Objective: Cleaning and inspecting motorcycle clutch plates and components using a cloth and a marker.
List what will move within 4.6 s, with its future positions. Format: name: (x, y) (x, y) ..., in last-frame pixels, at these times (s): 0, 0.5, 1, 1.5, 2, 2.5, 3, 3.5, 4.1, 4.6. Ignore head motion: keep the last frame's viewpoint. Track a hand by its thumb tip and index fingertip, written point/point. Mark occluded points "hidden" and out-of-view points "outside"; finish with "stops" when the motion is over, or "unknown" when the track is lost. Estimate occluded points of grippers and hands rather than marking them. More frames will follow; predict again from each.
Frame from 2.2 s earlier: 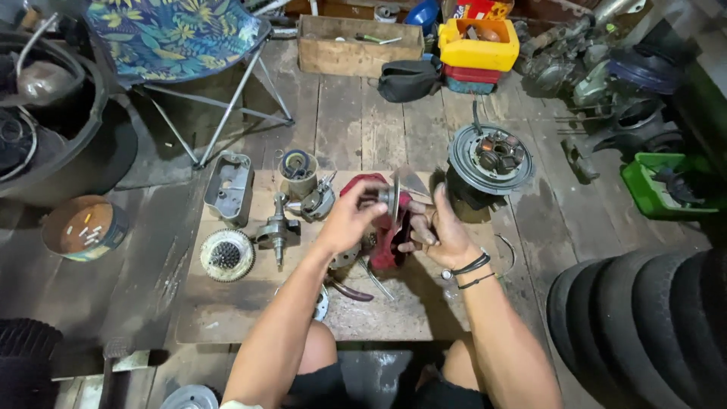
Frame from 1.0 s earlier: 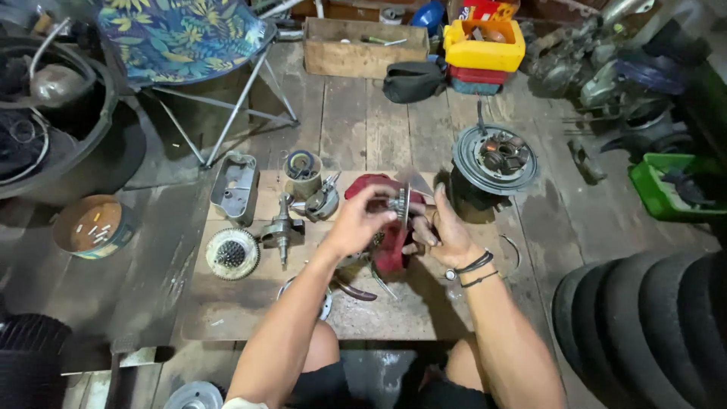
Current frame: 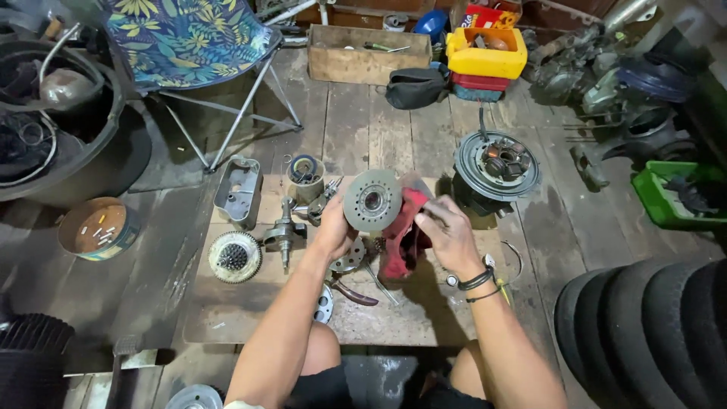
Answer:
splined metal clutch hub disc: (373, 201) (375, 202) (368, 196) (333, 190) (324, 186) (317, 186) (377, 206) (497, 233) (606, 216) (566, 250)
red cloth: (403, 236) (419, 226) (393, 217) (405, 193) (398, 124) (416, 132) (472, 239) (480, 304) (515, 285) (525, 343)
left hand: (360, 187)/(365, 180) (362, 184)/(371, 193) (352, 183)/(362, 183) (315, 185)/(325, 183) (306, 185)/(317, 180) (309, 188)/(313, 182) (369, 197)/(381, 184) (455, 313)/(445, 301) (420, 318)/(410, 320) (522, 292)/(506, 261)
right hand: (418, 218)/(419, 204) (438, 205)/(425, 199) (389, 225)/(392, 218) (431, 151)/(434, 131) (449, 61)/(446, 54) (472, 63)/(471, 41) (464, 194)/(472, 186) (522, 222)/(498, 219) (535, 246)/(514, 242) (553, 308)/(535, 303)

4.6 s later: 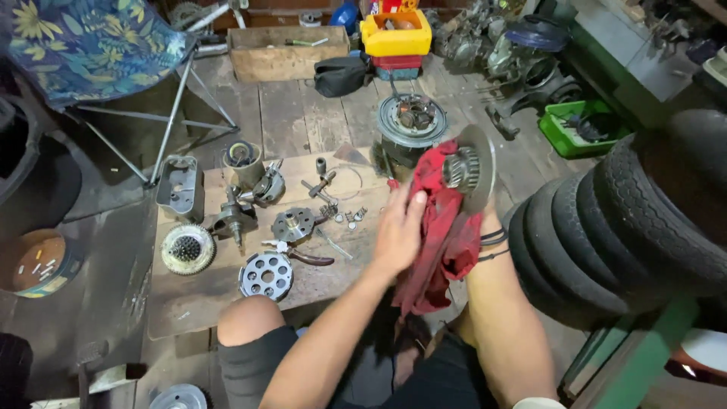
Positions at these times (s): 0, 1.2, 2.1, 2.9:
splined metal clutch hub disc: (470, 169) (412, 203) (347, 193) (357, 207)
red cloth: (437, 233) (398, 253) (373, 231) (387, 239)
left hand: (423, 190)/(416, 178) (367, 227)/(362, 254) (319, 191)/(330, 188) (365, 235)/(365, 195)
right hand: (471, 219)/(457, 220) (431, 188)/(421, 190) (355, 194)/(364, 184) (402, 173)/(383, 178)

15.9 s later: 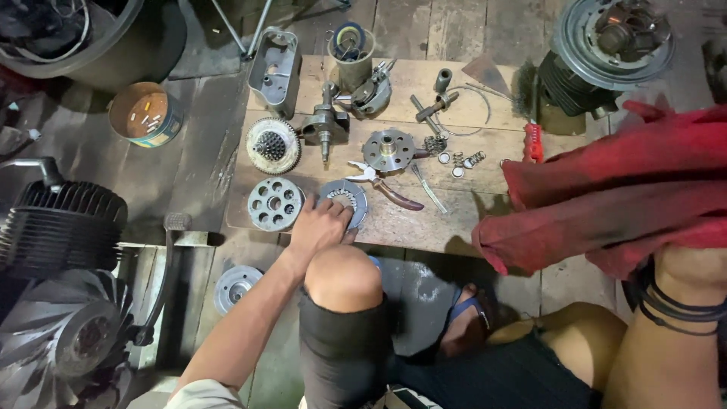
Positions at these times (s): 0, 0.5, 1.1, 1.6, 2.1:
red cloth: hidden hidden (611, 183) (643, 182) (638, 179)
perforated metal clutch plate with center boss: (389, 150) (389, 150) (389, 151) (393, 141) (430, 134)
left hand: (354, 231)/(349, 211) (352, 226)/(353, 214) (383, 165)/(373, 140) (395, 141)/(386, 128) (407, 140)/(422, 127)

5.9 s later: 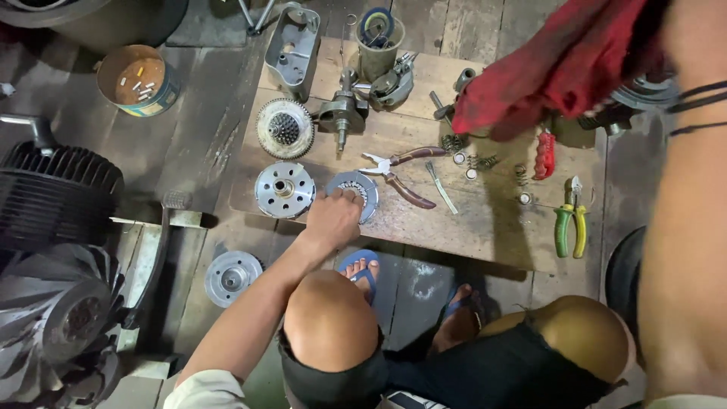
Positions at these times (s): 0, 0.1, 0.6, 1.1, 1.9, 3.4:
red cloth: (557, 66) (538, 67) (486, 92) stops
dark clutch friction plates: (353, 195) (353, 195) (351, 193) (361, 175) (518, 135) (517, 173)
left hand: (352, 222)/(354, 209) (353, 224)/(352, 207) (358, 225)/(355, 202) (362, 197)/(355, 184) (518, 157)/(500, 111) (519, 233)/(524, 120)
right hand: outside/(681, 9) outside/(651, 15) (419, 143)/(423, 139) (395, 158)/(396, 156) (503, 171)/(521, 92) (512, 199)/(518, 126)

